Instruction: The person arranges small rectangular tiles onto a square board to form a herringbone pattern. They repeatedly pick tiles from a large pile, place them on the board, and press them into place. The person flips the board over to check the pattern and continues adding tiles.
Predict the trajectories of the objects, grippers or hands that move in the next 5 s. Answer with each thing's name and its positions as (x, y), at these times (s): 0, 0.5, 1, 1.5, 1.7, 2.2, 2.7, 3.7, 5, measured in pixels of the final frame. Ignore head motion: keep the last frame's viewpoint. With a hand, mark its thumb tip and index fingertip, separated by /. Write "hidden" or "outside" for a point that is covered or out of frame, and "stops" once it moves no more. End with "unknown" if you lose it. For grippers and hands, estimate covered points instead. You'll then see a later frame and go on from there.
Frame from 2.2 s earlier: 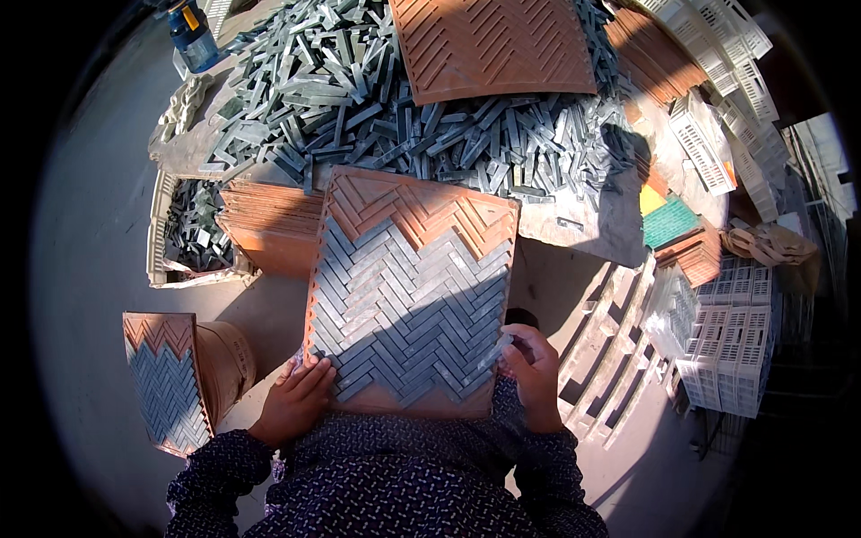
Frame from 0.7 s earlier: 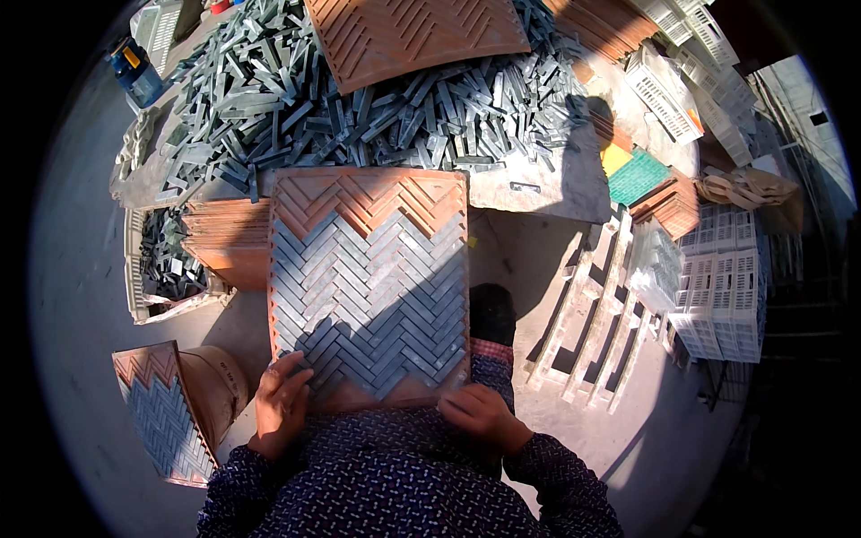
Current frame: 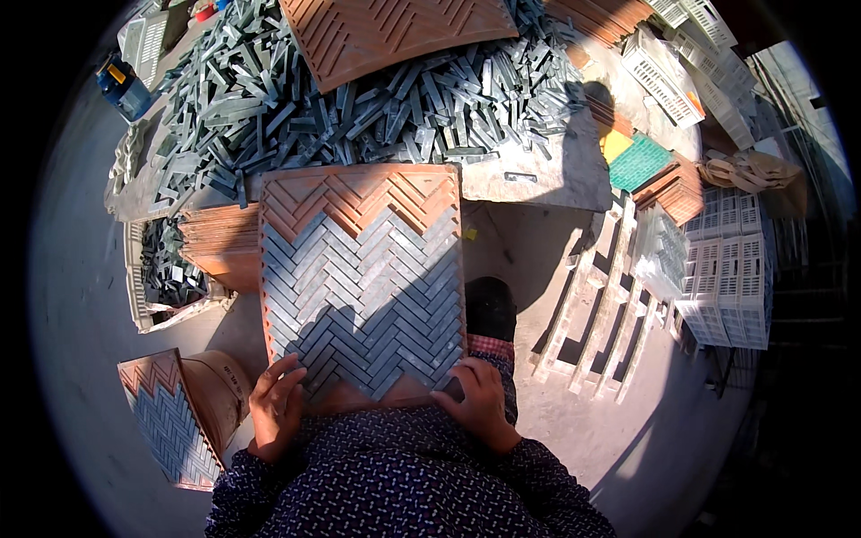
small gray rectangular tile: hidden hidden hidden hidden (449, 140) (430, 199) (411, 222) (410, 220) hidden
left hand: (295, 389)/(301, 373) (278, 376)/(283, 361) (321, 343)/(315, 288) (335, 302)/(324, 247) (338, 302)/(326, 248) unknown
right hand: (436, 396)/(452, 372) (445, 388)/(459, 367) (409, 334)/(426, 281) (407, 236)/(419, 195) (435, 153)/(450, 136) (448, 206)/(450, 200) (427, 236)/(425, 221) (425, 199)/(418, 190) (365, 209)/(367, 206)

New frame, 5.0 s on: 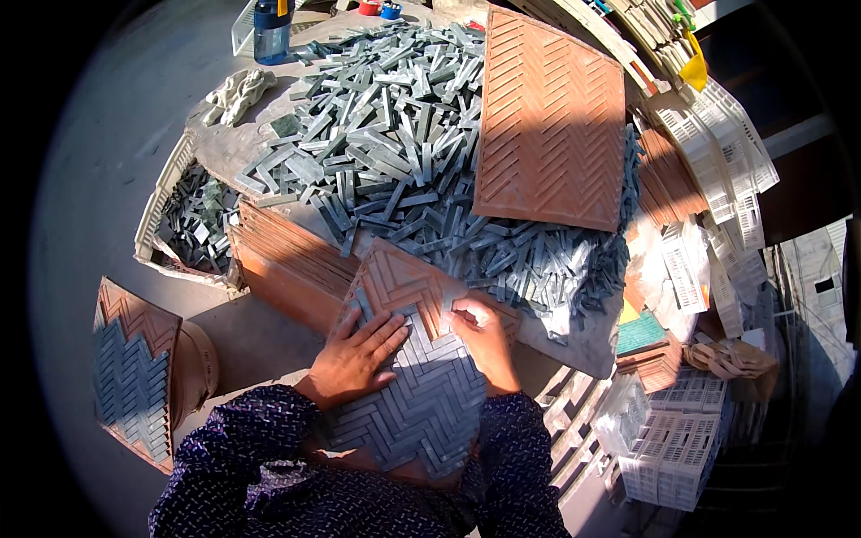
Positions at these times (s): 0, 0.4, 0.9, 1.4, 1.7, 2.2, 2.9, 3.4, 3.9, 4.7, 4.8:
small gray rectangular tile: (460, 316) (426, 317) (443, 304) (443, 275) (383, 292) (429, 316) hidden hidden hidden hidden hidden
left hand: (394, 376)/(406, 329) (397, 375)/(407, 328) (396, 377)/(407, 330) (396, 376)/(404, 332) (390, 371)/(400, 337) (383, 360)/(395, 323) (408, 355)/(425, 311) (401, 363)/(419, 313) (402, 399)/(415, 349) (384, 419)/(396, 371) (388, 416)/(401, 367)
right hand: (446, 314)/(446, 311) (431, 321)/(433, 312) (437, 297)/(446, 292) (439, 281)/(444, 272) (389, 300)/(393, 292) (429, 294)/(430, 289) (493, 409)/(491, 405) (490, 407)/(490, 401) (491, 412)/(493, 405) stops

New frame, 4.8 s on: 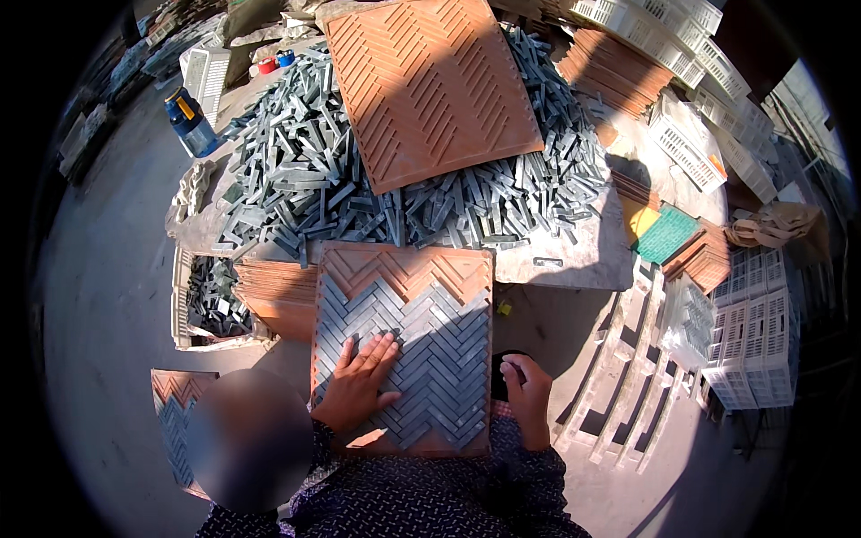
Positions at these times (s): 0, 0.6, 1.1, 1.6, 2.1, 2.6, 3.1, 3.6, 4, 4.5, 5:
orange board with gray herringbone tiles: (404, 347) (402, 345) (402, 346) (399, 348) (338, 410) (282, 420) (277, 382) (290, 371) (290, 369) (248, 396) (188, 445)
left hand: (399, 397)/(394, 346) (429, 427)/(424, 375) (408, 450)/(415, 407) (318, 432)/(295, 401) (257, 437)/(285, 407) (274, 433)/(272, 417) (270, 423)/(268, 411) (311, 463)/(295, 458) (306, 460)/(288, 458) (252, 435)/(273, 438) (247, 513)/(258, 513)
right hand: (505, 365)/(507, 359) (500, 368)/(502, 362) (501, 373)/(504, 366) (497, 376)/(479, 367) (475, 387)/(455, 377) (374, 439)/(360, 442) (453, 347)/(457, 327) (447, 344)/(446, 346) (437, 342)/(438, 355) (418, 350)/(424, 359) (252, 372)/(258, 371)

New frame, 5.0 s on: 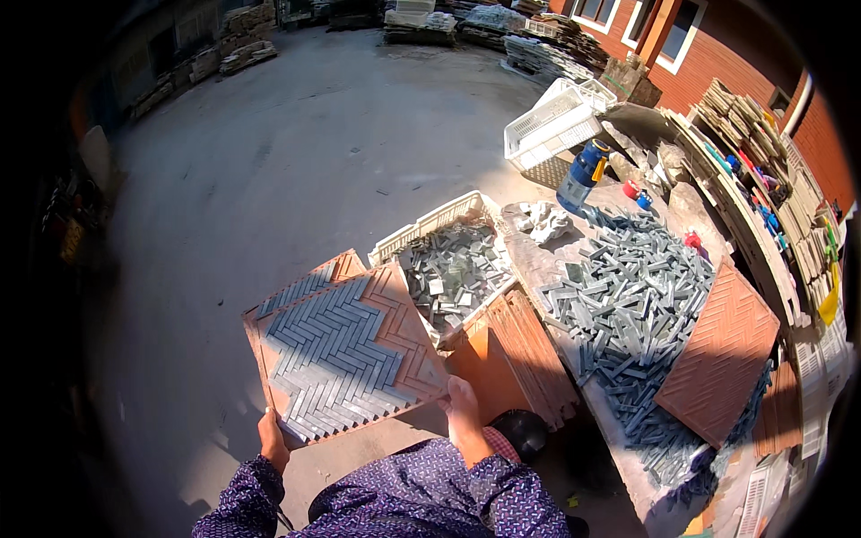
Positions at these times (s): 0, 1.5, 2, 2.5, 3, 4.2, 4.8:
orange board with gray herringbone tiles: (347, 355) (299, 325) (336, 329) stops
empty orange herringbone board: (720, 352) (720, 352) (724, 358) (637, 451) (557, 515) (582, 486) (589, 478)
left hand: (268, 404)/(278, 417) (239, 367)/(245, 382) (333, 344)/(335, 350) (562, 462)/(570, 440) (488, 486)/(495, 472) (543, 394)/(548, 348) (592, 374)/(602, 348)
right hand: (451, 378)/(444, 376) (573, 468)/(563, 455) (713, 406)/(709, 399) (566, 521)/(596, 511) outside (606, 507)/(611, 505) (675, 429)/(694, 435)

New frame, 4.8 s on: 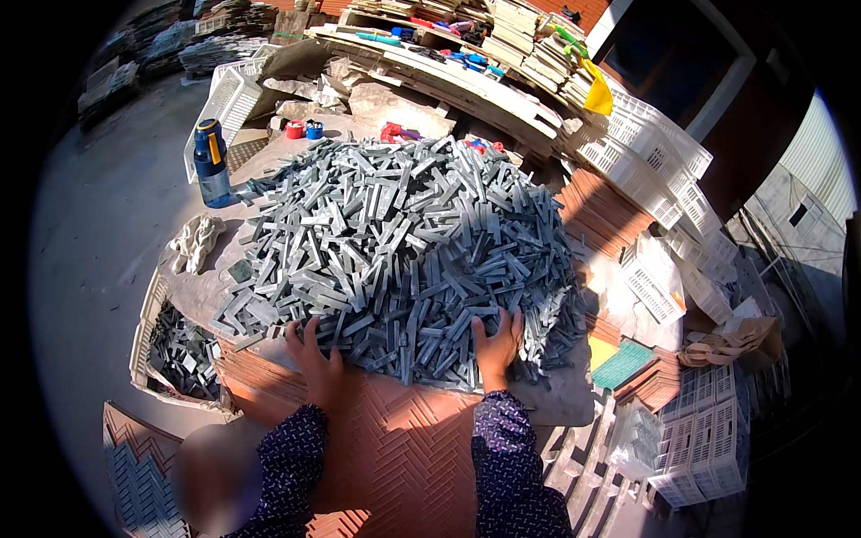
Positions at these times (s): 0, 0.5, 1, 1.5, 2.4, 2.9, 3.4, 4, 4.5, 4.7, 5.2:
small gray rectangular tile: hidden hidden hidden hidden (455, 354) (427, 411) (413, 408) (413, 408) (417, 421) (416, 436) (416, 436)
left hand: (331, 348)/(315, 320) (336, 354)/(342, 330) (336, 339)/(322, 318) (335, 335)/(327, 325) (370, 353)/(373, 348) (394, 404)/(393, 382) (343, 321)/(314, 292) (364, 340)/(354, 318) (379, 369)/(379, 353) (377, 356)/(363, 332) (382, 359)/(371, 337)
right hand: (474, 322)/(503, 310) (439, 335)/(472, 317) (422, 347)/(443, 331) (415, 355)/(432, 341) (476, 350)/(477, 334) (441, 399)/(433, 382) (430, 329)/(461, 302) (419, 349)/(442, 317) (399, 400)/(405, 362) (420, 323)/(439, 296) (426, 297)/(426, 278)

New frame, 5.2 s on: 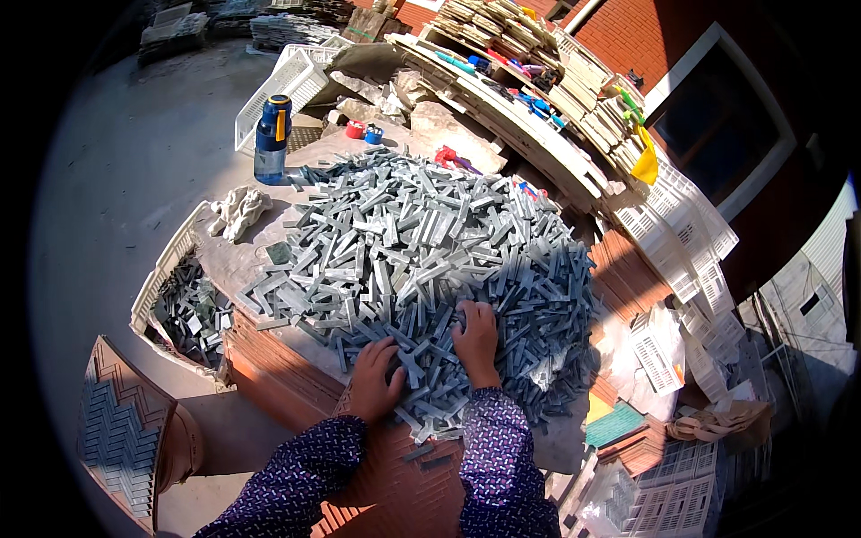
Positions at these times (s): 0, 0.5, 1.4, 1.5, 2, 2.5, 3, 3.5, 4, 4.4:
left hand: (402, 373)/(396, 350) (403, 373)/(398, 352) (396, 369)/(395, 352) (398, 369)/(397, 352) (395, 366)/(395, 350) (398, 394)/(396, 361) (405, 399)/(402, 366) stops
right hand: (456, 325)/(461, 306) (456, 302)/(466, 285) (455, 304)/(464, 293) (463, 303)/(471, 294) (503, 367)/(503, 359) (459, 359)/(457, 352) (453, 290)/(463, 295) (484, 291)/(487, 302) (460, 311)/(475, 319) (474, 322)/(478, 322)

